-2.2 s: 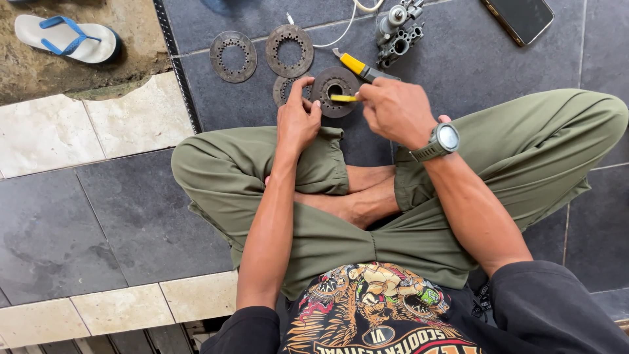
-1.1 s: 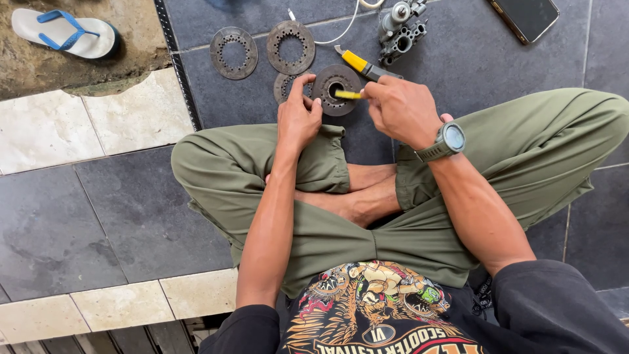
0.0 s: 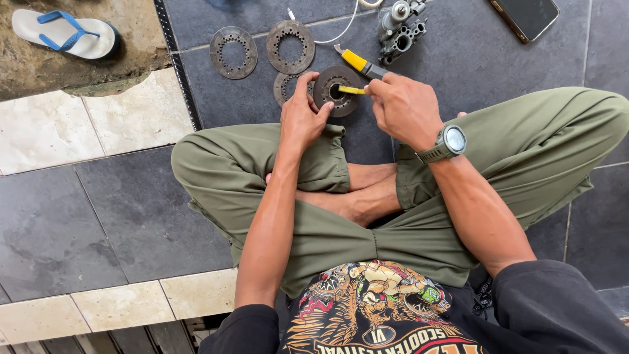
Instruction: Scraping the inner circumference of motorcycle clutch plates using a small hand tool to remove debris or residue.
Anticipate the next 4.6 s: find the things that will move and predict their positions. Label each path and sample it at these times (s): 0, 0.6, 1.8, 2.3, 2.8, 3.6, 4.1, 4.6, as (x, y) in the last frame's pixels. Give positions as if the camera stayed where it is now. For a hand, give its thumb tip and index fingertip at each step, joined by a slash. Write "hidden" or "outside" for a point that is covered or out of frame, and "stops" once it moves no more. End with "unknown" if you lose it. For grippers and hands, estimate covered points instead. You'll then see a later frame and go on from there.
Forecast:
yellow toothbrush: (365, 92) (363, 93) (365, 89) (364, 92) (364, 88) (362, 85) (349, 92) (356, 85)
left hand: (330, 107)/(318, 77) (323, 101)/(310, 73) (339, 114)/(313, 65) stops
right hand: (375, 96)/(376, 99) (375, 97)/(374, 99) (378, 94)/(371, 89) (377, 96)/(371, 92) (375, 93)/(370, 89) (373, 90)/(368, 86) (360, 97)/(354, 92) (364, 91)/(363, 92)

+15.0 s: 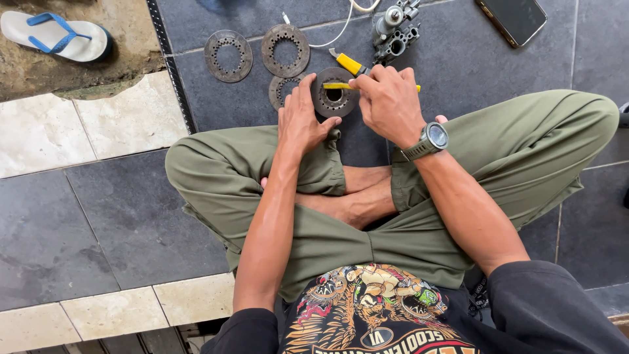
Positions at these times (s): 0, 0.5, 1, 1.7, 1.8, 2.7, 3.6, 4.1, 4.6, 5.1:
yellow toothbrush: (356, 87) (351, 93) (356, 97) (356, 101) (362, 97) (368, 93) (372, 90) (373, 88) (366, 86) (353, 88)
right hand: (363, 91)/(356, 89) (360, 104)/(352, 98) (363, 103)/(360, 101) (363, 108)/(363, 107) (371, 101)/(370, 102) (377, 98)/(374, 97) (377, 94)/(377, 92) (380, 93)/(377, 90) (374, 91)/(372, 89) (360, 94)/(356, 93)

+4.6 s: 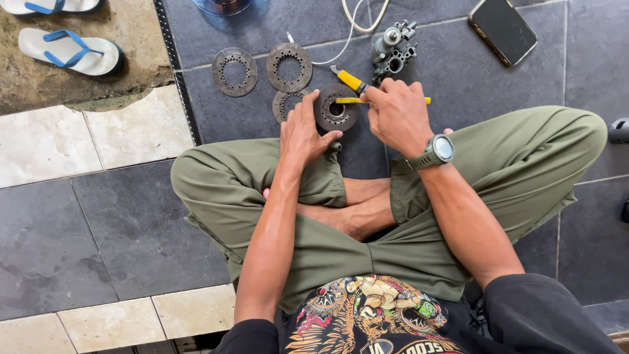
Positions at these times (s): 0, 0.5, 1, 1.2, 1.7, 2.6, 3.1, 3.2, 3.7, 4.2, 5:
yellow toothbrush: (366, 100) (353, 102) (351, 108) (362, 99) (351, 112) (349, 110) (349, 109) (353, 107) (359, 104) (349, 117) (339, 115)
left hand: (339, 136)/(317, 94) (341, 137)/(319, 93) (340, 136)/(318, 94) (340, 137)/(318, 94) (340, 136)/(319, 94) (339, 135)/(318, 94) (339, 135)/(318, 94) (341, 133)/(317, 96) (320, 118)/(318, 108) (322, 119)/(312, 113) (317, 114)/(311, 112)
right hand: (373, 105)/(371, 103) (360, 108)/(356, 106) (357, 112)/(354, 112) (368, 103)/(366, 102) (358, 115)/(356, 115) (359, 115)/(357, 115) (359, 113)/(358, 113) (362, 110)/(360, 110) (367, 104)/(359, 100) (354, 121)/(350, 112) (349, 122)/(343, 115)

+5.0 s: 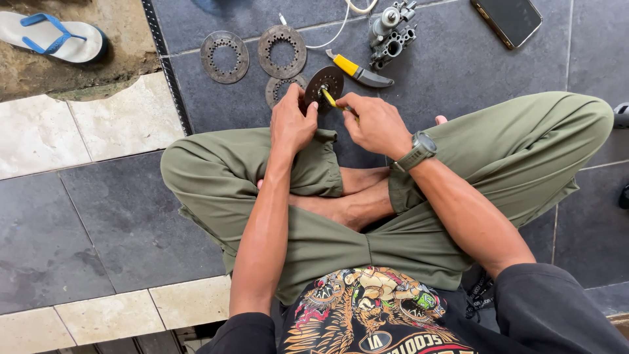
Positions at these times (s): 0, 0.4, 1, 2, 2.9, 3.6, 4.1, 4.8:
left hand: (313, 104)/(307, 102) (315, 105)/(307, 104) (314, 105)/(307, 103) (316, 106)/(307, 100) (316, 107)/(311, 84) (310, 98)/(304, 75) stops
right hand: (346, 113)/(340, 105) (346, 113)/(336, 109) (345, 111)/(340, 109) (348, 109)/(348, 99) (348, 110)/(349, 106) (350, 109)/(354, 106) (347, 112)/(349, 107) (345, 116)/(349, 110)

